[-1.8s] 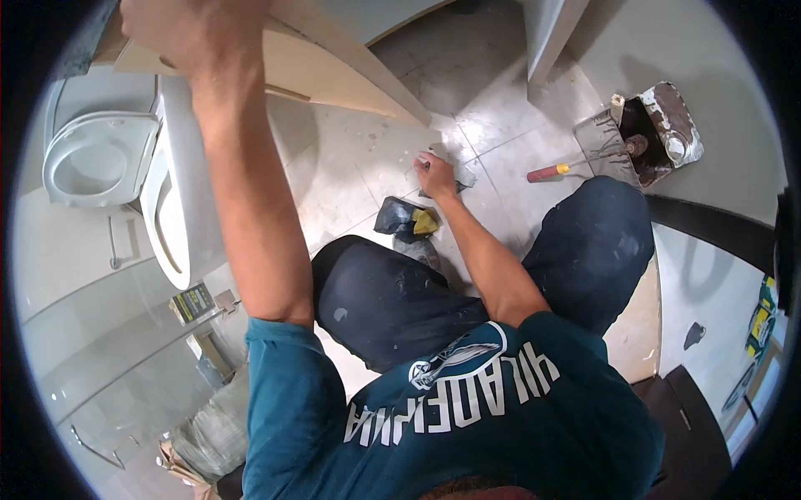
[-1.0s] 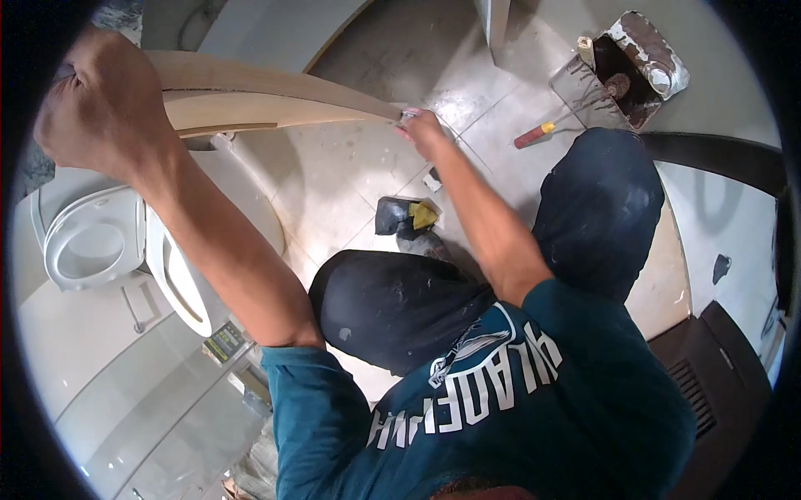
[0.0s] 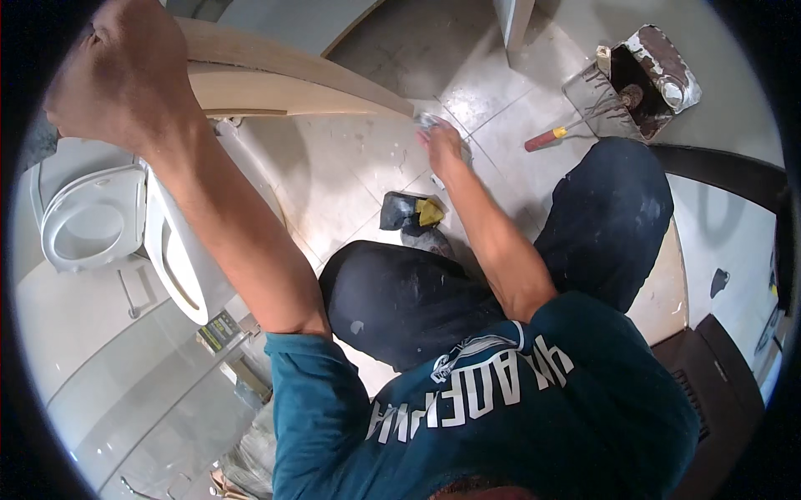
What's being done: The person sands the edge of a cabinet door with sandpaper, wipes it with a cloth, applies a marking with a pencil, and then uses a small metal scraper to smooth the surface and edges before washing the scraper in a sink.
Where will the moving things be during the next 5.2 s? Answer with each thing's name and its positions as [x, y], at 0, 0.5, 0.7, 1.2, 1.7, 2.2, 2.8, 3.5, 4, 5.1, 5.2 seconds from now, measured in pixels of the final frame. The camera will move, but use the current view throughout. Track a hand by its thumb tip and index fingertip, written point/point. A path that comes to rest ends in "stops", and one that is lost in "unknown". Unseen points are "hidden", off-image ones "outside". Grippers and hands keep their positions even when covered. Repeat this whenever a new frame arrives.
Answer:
wide metal scraper blade: hidden hidden hidden hidden hidden [142, 264] [213, 312] [398, 240] [392, 237] [413, 209] [413, 209]
small narrow metal scraper: [427, 121] [421, 119] [408, 122] [421, 149] [438, 158] [454, 148] [429, 133] stops
black and yellow plastic bag: [411, 212] [411, 212] [411, 212] [411, 212] [411, 212] [411, 212] [411, 212] [422, 198] [400, 188] [380, 79] [380, 79]
wood-edged cabinet door: [285, 77] [288, 72] [288, 72] [300, 58] [282, 99] [198, 179] stops
right hand: [424, 129]/[421, 119] [425, 123]/[420, 110] [419, 125]/[412, 112] [424, 143]/[427, 142] [439, 160]/[447, 135] [455, 146]/[456, 130] [420, 92]/[434, 93] [422, 195]/[424, 189] [385, 163]/[389, 174] [458, 148]/[459, 135] [458, 157]/[460, 143]

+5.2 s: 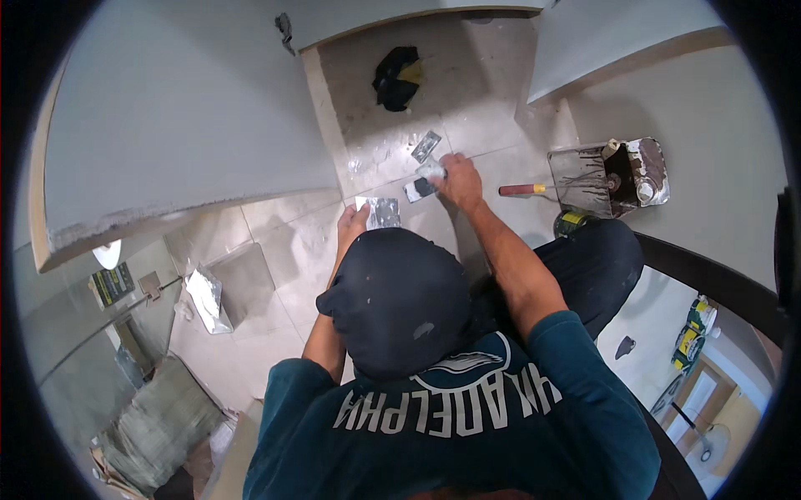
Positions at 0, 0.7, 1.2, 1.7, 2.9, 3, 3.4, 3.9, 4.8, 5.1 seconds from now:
wide metal scraper blade: [379, 212] [597, 102] [659, 102] [663, 104] stops
wood-edged cabinet door: [613, 44] [613, 44] [628, 2] [631, 5] stops
left hand: [365, 201]/[372, 203] [635, 60]/[589, 20] [681, 68]/[646, 9] stops

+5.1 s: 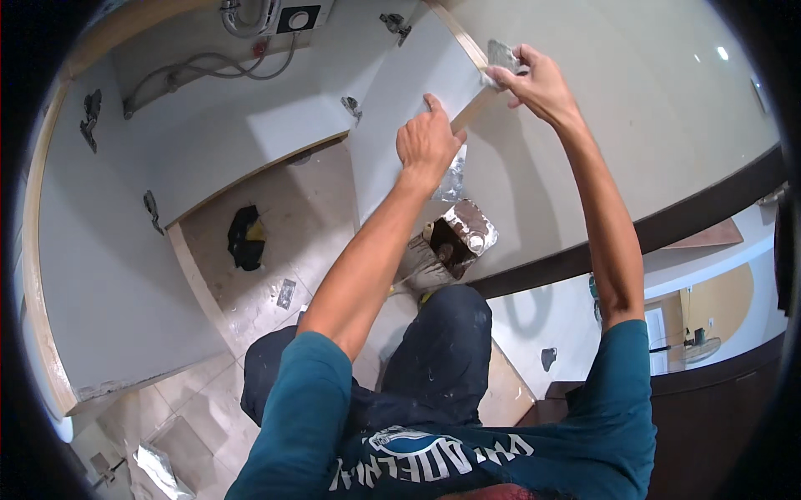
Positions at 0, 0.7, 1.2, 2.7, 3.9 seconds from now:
wide metal scraper blade: [452, 179] [459, 178] [457, 179] [463, 180] [416, 137]
wood-edged cabinet door: [413, 100] [416, 98] [414, 99] [407, 101] [440, 89]
left hand: [462, 135]/[426, 98] [466, 136]/[429, 99] [468, 139]/[430, 101] [470, 139]/[431, 100] [352, 65]/[350, 81]
right hand: [488, 69]/[505, 64] [499, 73]/[498, 69] [499, 72]/[498, 63] [487, 85]/[491, 66] [440, 158]/[431, 161]

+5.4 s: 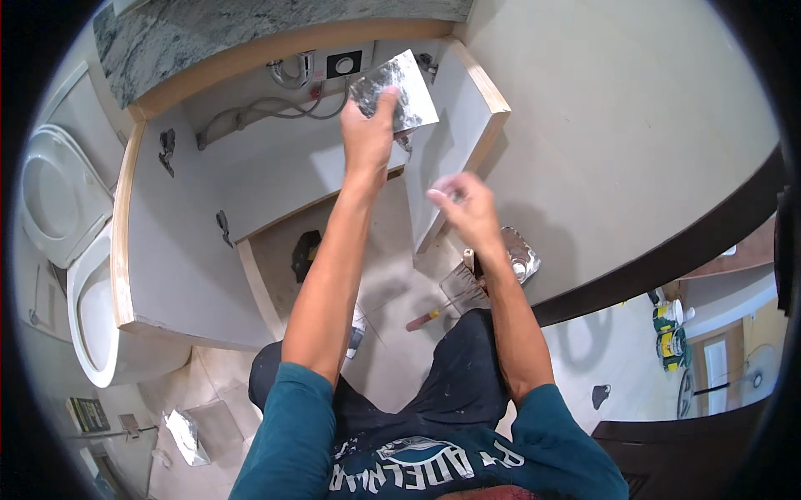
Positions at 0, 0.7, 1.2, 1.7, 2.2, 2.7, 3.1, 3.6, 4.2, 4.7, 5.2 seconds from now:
wide metal scraper blade: [396, 94] [469, 109] [472, 104] [478, 112] [472, 106] [483, 133] [476, 115] [482, 123] [464, 99] [475, 96] [469, 102]
wood-edged cabinet door: [458, 125] [439, 111] [439, 114] [440, 115] [438, 115] [444, 125] [440, 118] [440, 122] [441, 118] [449, 130] [448, 125]
left hand: [397, 90]/[394, 90] [469, 131]/[471, 104] [465, 121]/[473, 94] [465, 121]/[472, 95] [468, 121]/[476, 99] [474, 148]/[478, 116] [469, 126]/[479, 103] [477, 134]/[482, 109] [464, 115]/[471, 94] stops
right hand: [433, 196]/[444, 186] [465, 153]/[468, 152] [459, 156]/[468, 152] [459, 154]/[469, 154] [457, 155]/[469, 153] [459, 157]/[470, 154] [458, 155]/[469, 153] [461, 154]/[470, 153] [455, 154]/[465, 153] stops

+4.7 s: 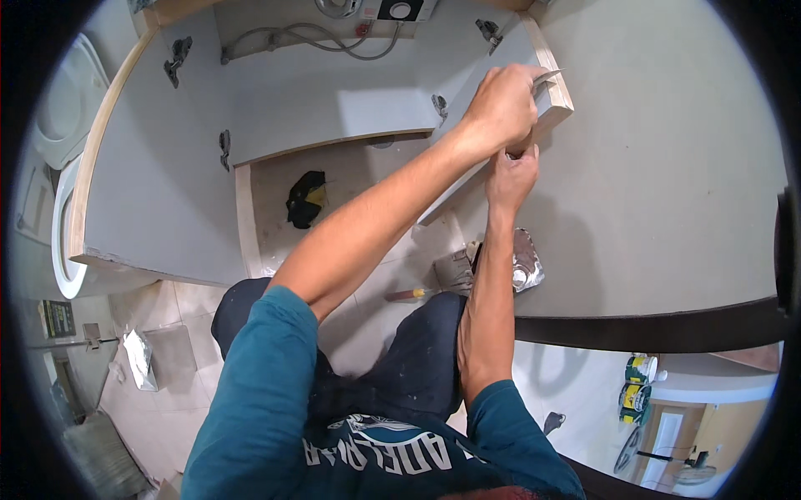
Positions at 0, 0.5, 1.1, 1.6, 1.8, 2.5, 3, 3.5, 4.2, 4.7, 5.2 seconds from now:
wide metal scraper blade: [543, 80] [534, 84] [540, 69] [531, 62] [538, 77] [534, 64] [464, 88] [414, 189] [304, 216] [296, 277] [402, 113]
wood-edged cabinet door: [501, 106] [499, 99] [493, 111] [491, 112] [495, 118] [494, 120] [491, 115] [488, 130] stops
left hand: [530, 93]/[545, 76] [529, 97]/[538, 76] [531, 88]/[540, 72] [527, 81]/[535, 66] [527, 87]/[540, 71] [519, 72]/[533, 60] [461, 73]/[455, 67] [393, 177]/[428, 172] [293, 210]/[280, 205] [279, 270]/[290, 269] [345, 52]/[370, 83]
right hand: [496, 136]/[510, 136] [491, 135]/[509, 131] [492, 136]/[506, 136] [489, 134]/[505, 136] [491, 135]/[506, 139] [496, 137]/[506, 135] [482, 146]/[504, 148] [429, 192]/[435, 172] [355, 220]/[364, 217] [324, 269]/[325, 268] [345, 261]/[342, 258]

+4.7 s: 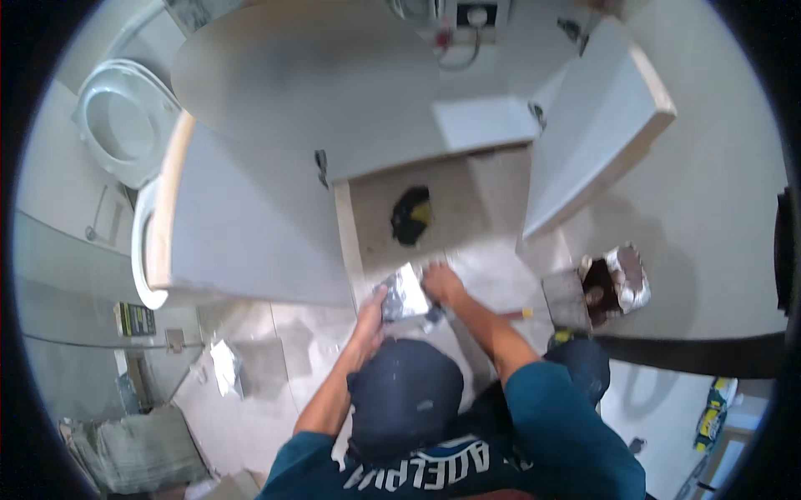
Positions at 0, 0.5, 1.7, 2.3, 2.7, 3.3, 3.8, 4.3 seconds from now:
wide metal scraper blade: [403, 294] [563, 139] outside outside outside outside outside outside
small narrow metal scraper: [429, 269] hidden hidden hidden hidden outside hidden hidden
left hand: [386, 285]/[397, 285] [483, 59]/[512, 98] outside outside outside outside outside outside
right hand: [431, 284]/[431, 283] [455, 278]/[451, 275] unknown

